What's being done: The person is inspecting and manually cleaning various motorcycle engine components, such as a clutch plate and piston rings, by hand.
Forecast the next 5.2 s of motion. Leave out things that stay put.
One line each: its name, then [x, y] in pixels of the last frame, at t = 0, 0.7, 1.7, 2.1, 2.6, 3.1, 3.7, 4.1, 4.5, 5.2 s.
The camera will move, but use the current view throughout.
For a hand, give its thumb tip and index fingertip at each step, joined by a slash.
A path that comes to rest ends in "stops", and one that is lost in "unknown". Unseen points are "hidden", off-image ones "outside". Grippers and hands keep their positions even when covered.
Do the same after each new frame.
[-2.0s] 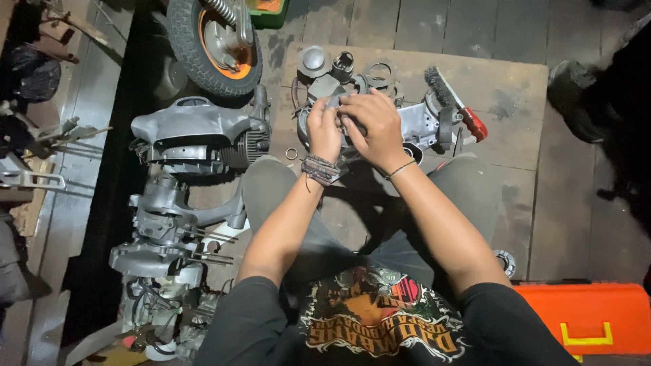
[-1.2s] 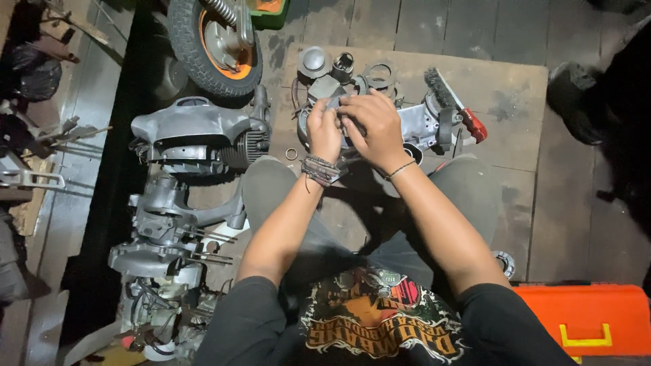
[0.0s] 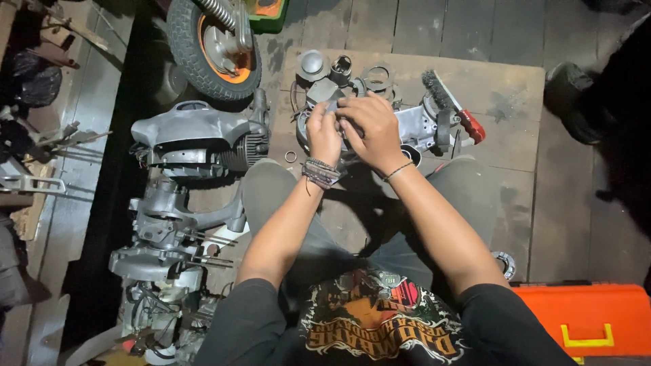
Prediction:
grey metal clutch plate ring: [342, 117] [342, 115] [331, 115] [323, 105] [307, 100] [296, 106] [300, 106] [302, 119] [303, 117] [307, 122]
small dark folded sandpaper: [351, 125] [351, 124] [339, 123] [333, 119] [313, 115] [302, 115] [312, 115] [317, 121] [305, 134] [313, 133]
left hand: [330, 113]/[337, 105] [331, 113]/[338, 107] [320, 108]/[329, 105] [311, 105]/[314, 93] [293, 100]/[292, 84] [283, 105]/[290, 103] [287, 104]/[293, 101] [288, 105]/[295, 104] [263, 107]/[292, 100] [258, 104]/[292, 101]
right hand: [341, 119]/[336, 111] [340, 117]/[336, 110] [327, 113]/[321, 106] [324, 119]/[317, 108] [302, 114]/[294, 105] [289, 111]/[281, 108] [301, 109]/[291, 108] [304, 117]/[294, 110] [295, 138]/[287, 134] [298, 133]/[291, 131]

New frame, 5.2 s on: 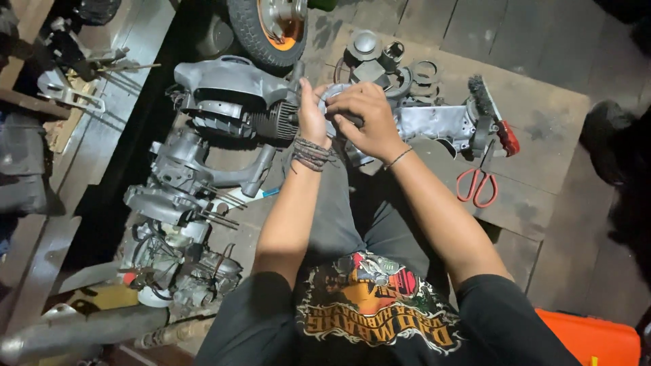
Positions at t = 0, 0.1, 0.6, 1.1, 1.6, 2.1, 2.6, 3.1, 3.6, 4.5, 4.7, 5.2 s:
grey metal clutch plate ring: [341, 108] [341, 109] [340, 112] [348, 109] [350, 98] [342, 101] stops
small dark folded sandpaper: [350, 118] [351, 117] [355, 116] [378, 94] [369, 100] [356, 109] stops
left hand: [297, 79]/[330, 84] [298, 80]/[332, 87] [304, 81]/[329, 91] [316, 86]/[337, 84] [327, 93]/[328, 86] [319, 95]/[327, 91] [316, 92]/[327, 101] [315, 94]/[327, 102] [316, 94]/[328, 102] [314, 94]/[326, 100] [316, 97]/[325, 96] [319, 98]/[328, 97]
right hand: [334, 115]/[328, 111] [335, 115]/[329, 112] [339, 114]/[333, 109] [365, 93]/[360, 82] [354, 99]/[351, 83] [344, 108]/[338, 97] stops

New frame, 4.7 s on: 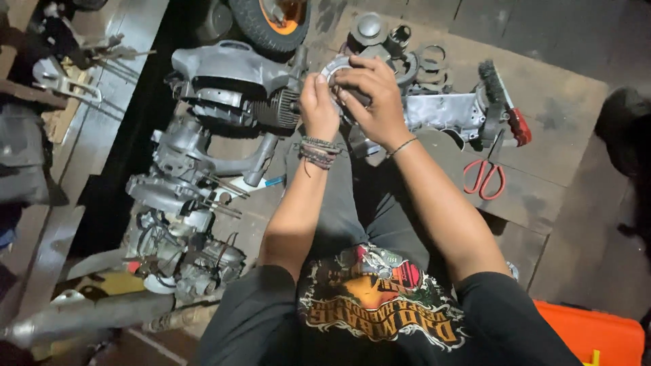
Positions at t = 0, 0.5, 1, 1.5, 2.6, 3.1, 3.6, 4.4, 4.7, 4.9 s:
left hand: [320, 80]/[330, 80] [323, 81]/[332, 80] [321, 81]/[331, 82] [323, 78]/[335, 88] [328, 80]/[339, 91] [330, 75]/[338, 78] [333, 79]/[345, 85] [328, 75]/[338, 84] stops
right hand: [342, 96]/[337, 83] [344, 93]/[339, 82] [345, 95]/[340, 85] [345, 89]/[339, 82] [348, 89]/[344, 82] [349, 87]/[343, 81] [352, 87]/[347, 80] [347, 88]/[342, 80] stops

